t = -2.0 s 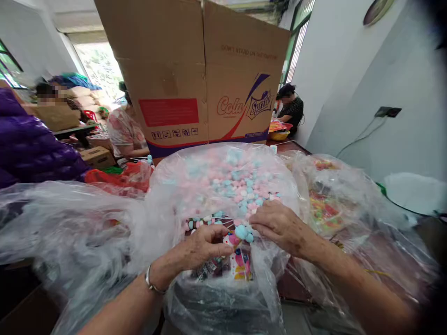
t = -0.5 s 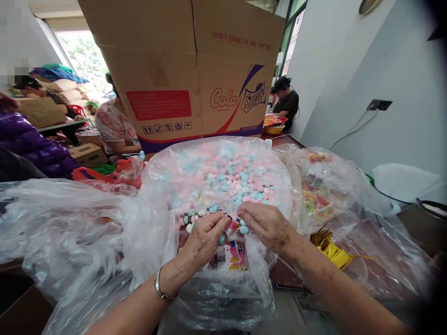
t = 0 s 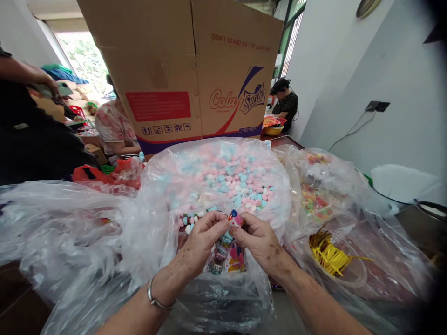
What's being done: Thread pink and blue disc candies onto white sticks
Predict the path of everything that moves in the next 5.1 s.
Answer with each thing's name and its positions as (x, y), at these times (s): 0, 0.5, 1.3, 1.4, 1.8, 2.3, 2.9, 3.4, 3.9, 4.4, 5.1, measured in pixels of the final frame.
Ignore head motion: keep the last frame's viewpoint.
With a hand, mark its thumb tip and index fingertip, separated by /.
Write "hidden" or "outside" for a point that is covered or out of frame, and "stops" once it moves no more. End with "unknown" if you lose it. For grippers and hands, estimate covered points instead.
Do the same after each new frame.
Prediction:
pink and blue candy skewer: (221, 253) (211, 271) (237, 266) (235, 264) (225, 254) (227, 268) (236, 277) (233, 271) (218, 281) (220, 254) (223, 218)
clear printed candy wrapper: (221, 252) (210, 272) (238, 267) (236, 265) (228, 258) (228, 267) (235, 278) (232, 273) (217, 282) (220, 256) (223, 222)
gold twist tie: hidden hidden hidden hidden hidden hidden (254, 248) (244, 238) hidden hidden (220, 247)
left hand: (231, 219)/(227, 228) (232, 241)/(238, 258) (250, 271)/(251, 274) (251, 267)/(254, 275) (240, 247)/(235, 258) (246, 245)/(241, 259) (253, 247)/(243, 246) (244, 238)/(239, 248) (242, 279)/(251, 281) (243, 238)/(250, 230) (219, 219)/(228, 228)
right hand: (229, 229)/(233, 233) (233, 243)/(233, 249) (250, 270)/(256, 280) (261, 262)/(262, 274) (327, 249)/(320, 252) (324, 239)/(319, 242) (251, 251)/(251, 242) (251, 245)/(251, 258) (246, 275)/(242, 273) (251, 219)/(249, 227) (220, 243)/(224, 252)

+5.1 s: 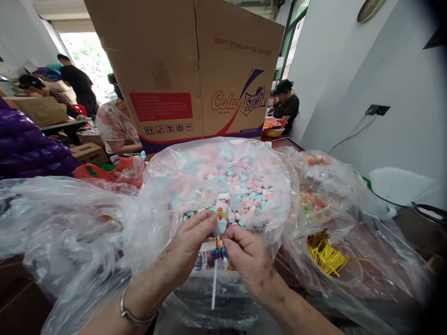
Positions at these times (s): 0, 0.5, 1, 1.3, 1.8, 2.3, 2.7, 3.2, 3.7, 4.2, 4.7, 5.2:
pink and blue candy skewer: (202, 233) (202, 233) (202, 233) (202, 233) (202, 233) (202, 233) (225, 210) (234, 220) (238, 221) (238, 221) (240, 222) (242, 225)
clear printed candy wrapper: hidden (209, 258) (209, 258) (218, 256) (218, 254) (202, 254) (198, 244) (202, 248) (202, 248) (202, 248) (205, 249) (205, 250)
right hand: (219, 240)/(222, 249) (235, 243)/(232, 244) (230, 238)/(229, 245) (234, 236)/(228, 243) (229, 236)/(237, 253) (221, 219)/(221, 223) (251, 202)/(247, 204) (262, 211)/(258, 213) (267, 213)/(261, 212) (267, 216)/(261, 216) (271, 216)/(263, 216) (274, 219)/(266, 218)

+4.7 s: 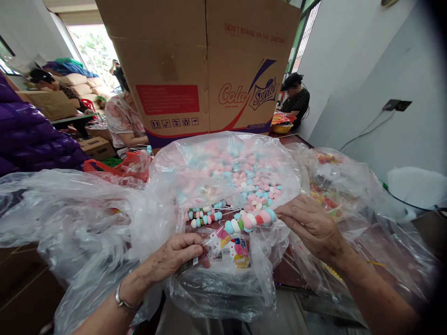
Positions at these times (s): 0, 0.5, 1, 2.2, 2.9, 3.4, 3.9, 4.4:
pink and blue candy skewer: (249, 221) (252, 224) (252, 236) (252, 228) (253, 231) (252, 234) (248, 238) (233, 251)
clear printed candy wrapper: (211, 246) (210, 247) (211, 250) (211, 248) (211, 249) (212, 251) (215, 252) (215, 269)
left hand: (204, 248)/(205, 262) (204, 248)/(205, 261) (206, 249)/(205, 261) (206, 249)/(204, 258) (207, 250)/(204, 260) (208, 251)/(207, 258) (211, 254)/(211, 263) (239, 262)/(242, 263)
right hand: (281, 216)/(273, 215) (284, 218)/(276, 217) (285, 225)/(274, 224) (284, 220)/(275, 221) (282, 224)/(274, 224) (282, 224)/(274, 227) (276, 227)/(269, 228) (260, 232)/(255, 236)

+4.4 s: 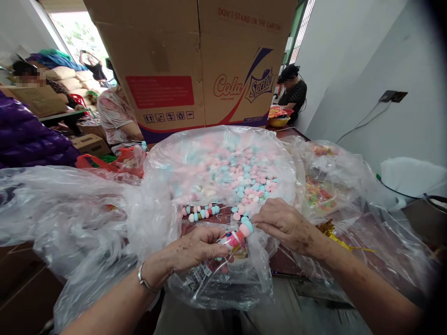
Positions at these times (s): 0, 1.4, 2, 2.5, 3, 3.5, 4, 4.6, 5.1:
pink and blue candy skewer: (229, 242) (223, 233) (252, 244) (237, 264) (215, 278) (222, 265) (228, 253) (245, 266) (233, 259)
clear printed candy wrapper: (213, 261) (224, 233) (252, 245) (237, 264) (215, 279) (248, 254) (230, 253) (245, 267) (232, 259)
gold twist tie: hidden hidden hidden hidden hidden hidden hidden (290, 218) (247, 229)
left hand: (235, 252)/(238, 254) (233, 213)/(233, 226) (262, 214)/(256, 223) (262, 238)/(264, 257) (251, 253)/(236, 271) (242, 262)/(253, 268) (240, 237)/(232, 254) (261, 237)/(252, 246) (244, 227)/(240, 234)
right hand: (256, 223)/(251, 228) (226, 225)/(230, 226) (266, 219)/(263, 217) (263, 236)/(261, 248) (248, 266)/(232, 247) (256, 257)/(259, 265) (366, 246)/(355, 243) (308, 225)/(301, 227) (245, 234)/(244, 246)

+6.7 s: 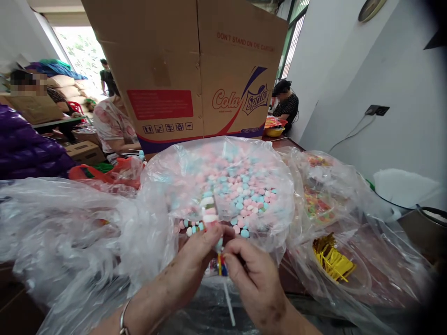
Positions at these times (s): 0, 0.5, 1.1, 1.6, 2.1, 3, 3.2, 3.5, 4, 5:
pink and blue candy skewer: (196, 229) (196, 229) (196, 229) (196, 229) (196, 229) (233, 222) (241, 225) (243, 224) (245, 225) (234, 259)
clear printed candy wrapper: hidden (209, 263) (209, 263) (217, 257) (204, 260) (203, 252) (206, 253) (207, 251) (207, 252) (217, 271)
right hand: (228, 252)/(224, 262) (233, 245)/(230, 248) (231, 241)/(228, 246) (226, 247)/(233, 261) (223, 217)/(216, 218) (265, 214)/(260, 217) (273, 218)/(267, 220) (277, 218)/(271, 220) (282, 220)/(272, 219) (264, 237)/(261, 247)

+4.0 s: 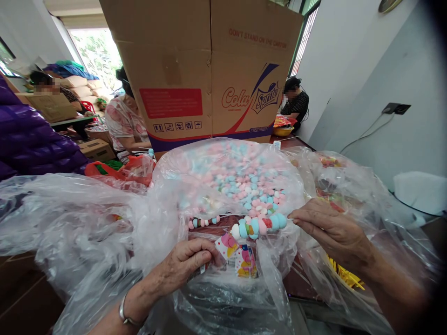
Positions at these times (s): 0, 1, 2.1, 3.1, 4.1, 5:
pink and blue candy skewer: (258, 226) (250, 260) (231, 272) (222, 289) (231, 296) (236, 274)
clear printed candy wrapper: (219, 251) (230, 271) (225, 277) (221, 289) (227, 297) (234, 273)
left hand: (213, 253)/(220, 267) (246, 291)/(246, 286) (246, 242)/(248, 261) (240, 258)/(240, 260) (255, 281)/(248, 295) (251, 262)/(241, 273)
right hand: (297, 222)/(287, 221) (278, 239)/(275, 248) (258, 227)/(252, 230) (239, 258)/(236, 246) (254, 276)/(256, 279) (355, 265)/(349, 266)

